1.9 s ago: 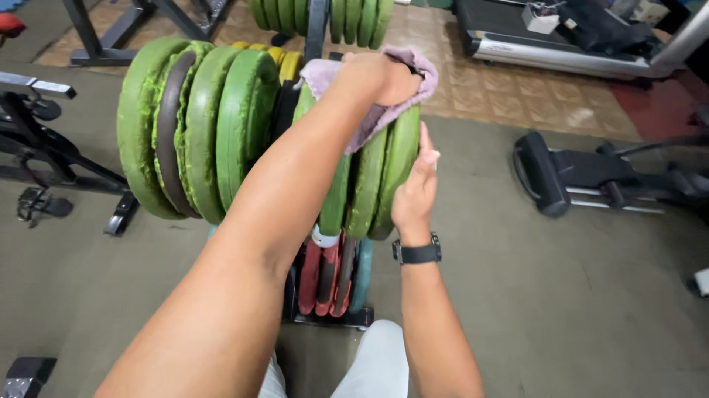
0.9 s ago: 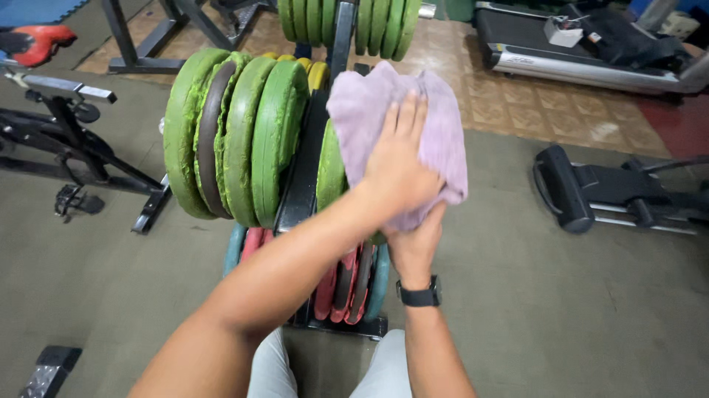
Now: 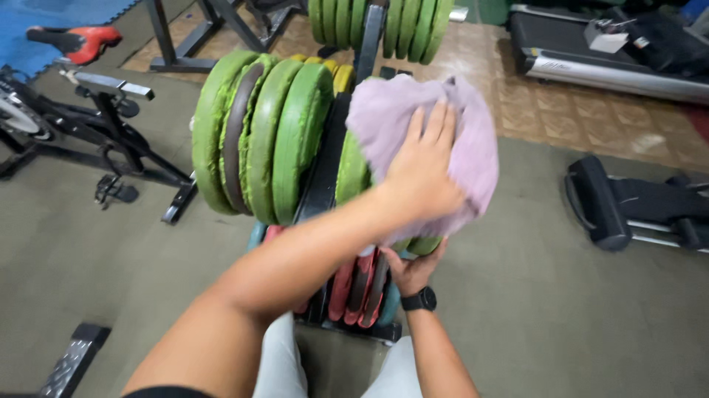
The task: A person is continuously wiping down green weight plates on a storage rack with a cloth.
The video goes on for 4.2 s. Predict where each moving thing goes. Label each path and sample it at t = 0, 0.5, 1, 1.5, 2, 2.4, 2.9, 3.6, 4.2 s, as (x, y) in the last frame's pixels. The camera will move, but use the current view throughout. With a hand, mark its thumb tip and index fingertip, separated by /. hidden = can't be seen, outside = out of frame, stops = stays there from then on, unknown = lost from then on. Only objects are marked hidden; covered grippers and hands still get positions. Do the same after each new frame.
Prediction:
lilac cleaning cloth: (427, 146) (422, 143) (451, 136) (426, 130) (427, 135) (452, 133) (451, 141) (438, 125) (431, 124)
chipped green weight plate: (427, 242) (436, 242) (449, 197) (432, 230) (431, 239) (449, 191) (445, 211) (461, 172) (456, 174)
chipped green weight plate: (399, 245) (407, 226) (418, 199) (404, 232) (406, 240) (416, 199) (413, 212) (420, 194) (421, 189)
left hand: (470, 182)/(461, 126) (465, 192)/(459, 129) (483, 108)/(473, 109) (483, 155)/(472, 98) (480, 175)/(464, 109) (482, 104)/(475, 100) (491, 115)/(467, 98) (451, 99)/(447, 97) (436, 105)/(420, 101)
right hand: (380, 252)/(453, 236) (404, 235)/(474, 214) (401, 210)/(487, 196) (385, 244)/(451, 225) (393, 253)/(449, 237) (395, 208)/(480, 179) (390, 237)/(464, 220) (403, 201)/(489, 173) (399, 227)/(473, 203)

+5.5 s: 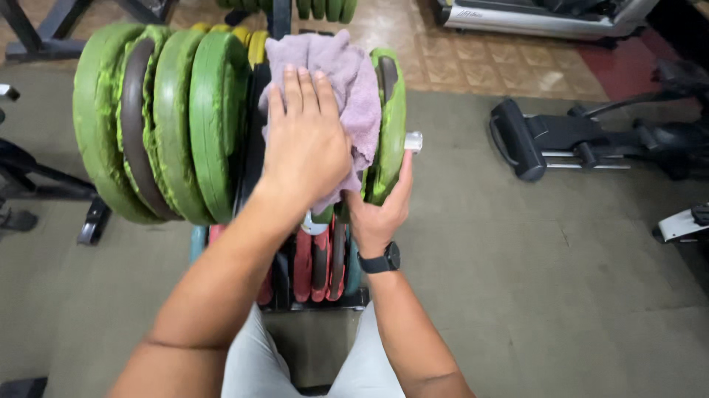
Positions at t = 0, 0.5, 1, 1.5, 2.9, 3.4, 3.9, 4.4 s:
lilac cleaning cloth: (332, 105) (348, 124) (337, 119) (325, 100) (330, 114) (334, 101) (326, 86) (331, 112)
chipped green weight plate: (390, 127) (392, 138) (389, 140) (390, 141) (386, 145) (389, 134) stops
chipped green weight plate: (360, 177) (365, 160) (358, 152) (360, 139) (356, 158) (360, 139) (359, 134) (359, 155)
left hand: (348, 130)/(321, 74) (344, 100)/(324, 73) (358, 62)/(339, 62) (347, 50)/(331, 55) (348, 73)/(324, 50) (337, 62)/(326, 54) (347, 40)/(331, 62) (343, 96)/(323, 58)
right hand: (351, 188)/(410, 160) (352, 189)/(409, 168) (348, 189)/(409, 172) (356, 194)/(409, 181) (319, 227)/(395, 210) (334, 181)/(411, 152) (347, 197)/(404, 178) (342, 223)/(403, 204)

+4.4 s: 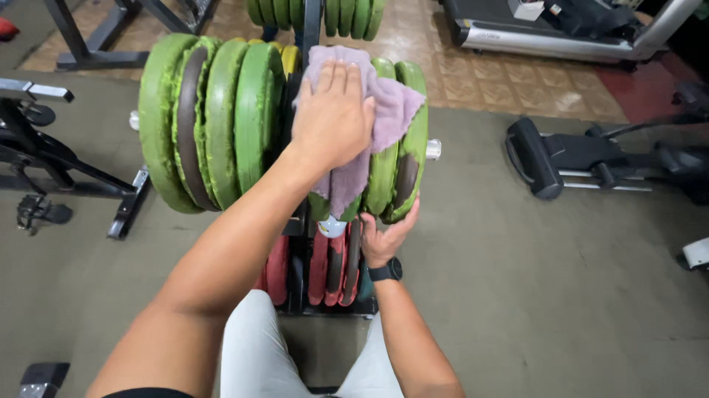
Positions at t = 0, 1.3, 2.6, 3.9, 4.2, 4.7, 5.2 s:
lilac cleaning cloth: (360, 119) (358, 123) (388, 123) (405, 115) (372, 127) (408, 114) (409, 116)
chipped green weight plate: (410, 144) (420, 147) (408, 198) (409, 192) (409, 191) (410, 188) (408, 196)
chipped green weight plate: (382, 160) (385, 203) (379, 207) (383, 192) (381, 190) (379, 188) (379, 195)
left hand: (373, 104)/(356, 71) (426, 126)/(412, 83) (441, 92)/(418, 75) (438, 81)/(423, 85) (453, 140)/(424, 89) (436, 72)/(419, 80) (438, 81)/(428, 83)
right hand: (364, 222)/(422, 207) (369, 206)/(432, 176) (362, 218)/(427, 188) (368, 222)/(424, 197) (361, 236)/(402, 216) (369, 213)/(427, 181) (362, 231)/(401, 211)

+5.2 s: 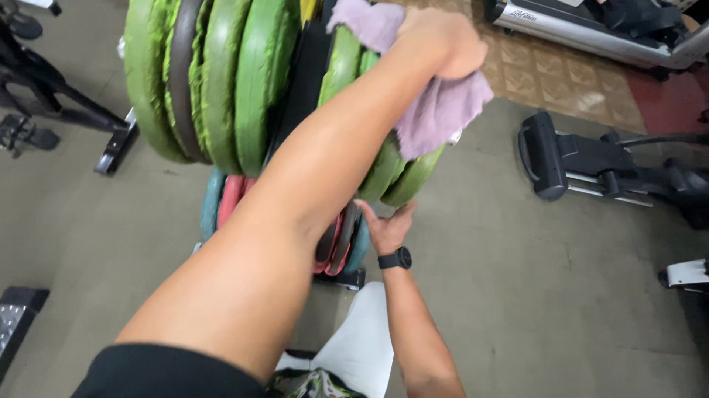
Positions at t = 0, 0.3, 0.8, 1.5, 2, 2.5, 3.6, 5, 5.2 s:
lilac cleaning cloth: (432, 88) (398, 88) (440, 73) (417, 88) (412, 88) (423, 88) (415, 85) (403, 64) (407, 54)
chipped green weight plate: (413, 177) (403, 195) (423, 159) (414, 188) (409, 187) (411, 183) (404, 193) (431, 143) (426, 138)
chipped green weight plate: (382, 171) (386, 167) (394, 156) (381, 177) (380, 171) (382, 174) (381, 172) (408, 145) (408, 145)
left hand: (474, 51)/(461, 53) (485, 89)/(457, 30) (461, 39)/(457, 52) (504, 57)/(459, 28) (487, 52)/(460, 31) (479, 59)/(459, 46) (492, 66)/(459, 31) (416, 13)/(412, 24) (417, 11)/(410, 21)
right hand: (358, 207)/(403, 192) (367, 200)/(440, 181) (371, 177)/(447, 159) (370, 199)/(443, 174) (368, 188)/(431, 172) (361, 200)/(417, 186) (432, 199)/(430, 163) (459, 42)/(452, 29) (460, 34)/(445, 23)

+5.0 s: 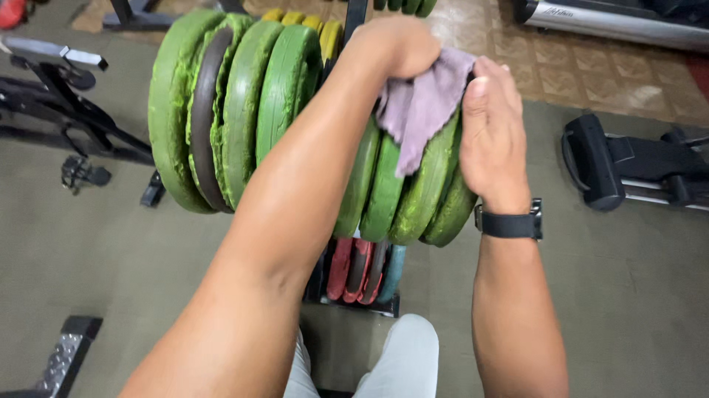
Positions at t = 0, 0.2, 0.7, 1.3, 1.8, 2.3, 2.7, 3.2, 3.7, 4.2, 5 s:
lilac cleaning cloth: (423, 99) (427, 89) (409, 138) (404, 140) (408, 122) (402, 121) (407, 120) (409, 121) (206, 36) (352, 43) (349, 69)
left hand: (434, 49)/(430, 57) (435, 45)/(428, 54) (443, 91)/(419, 57) (437, 99)/(409, 56) (439, 67)/(414, 53) (434, 70)/(421, 69) (431, 65)/(417, 58) (430, 63)/(414, 60) outside (356, 40)/(362, 57) (348, 62)/(364, 54)
right hand: (484, 91)/(476, 66) (485, 82)/(467, 63) (499, 86)/(469, 68) (482, 77)/(503, 71) (475, 93)/(485, 71) (447, 122)/(464, 83) (451, 126)/(476, 89) (448, 144)/(472, 95) (388, 146)/(431, 94) (418, 107)/(453, 63) (433, 108)/(450, 71)

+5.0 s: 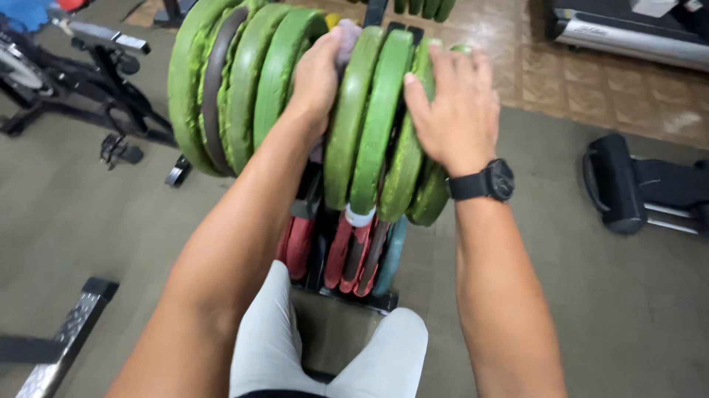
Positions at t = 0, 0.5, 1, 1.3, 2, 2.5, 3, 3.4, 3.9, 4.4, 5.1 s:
lilac cleaning cloth: (341, 50) (328, 65) (343, 43) (329, 70) (298, 153) (300, 180) (319, 176) (321, 173) (352, 27) (338, 57) (327, 41)
left hand: (339, 42)/(356, 39) (328, 65)/(349, 84) (331, 15)/(346, 50) (313, 73)/(342, 84) (281, 136)/(315, 137) (306, 185)/(324, 153) (319, 86)/(336, 86) (292, 80)/(334, 86) outside/(372, 31) (311, 44)/(355, 66) outside/(365, 37)
right hand: (410, 85)/(431, 54) (406, 86)/(431, 51) (406, 89)/(431, 54) (409, 88)/(431, 52) (410, 91)/(432, 54) (408, 96)/(430, 57) (410, 103)/(431, 60) (409, 106)/(431, 62) (408, 107)/(432, 65) (406, 105)/(430, 63) (415, 107)/(436, 64)

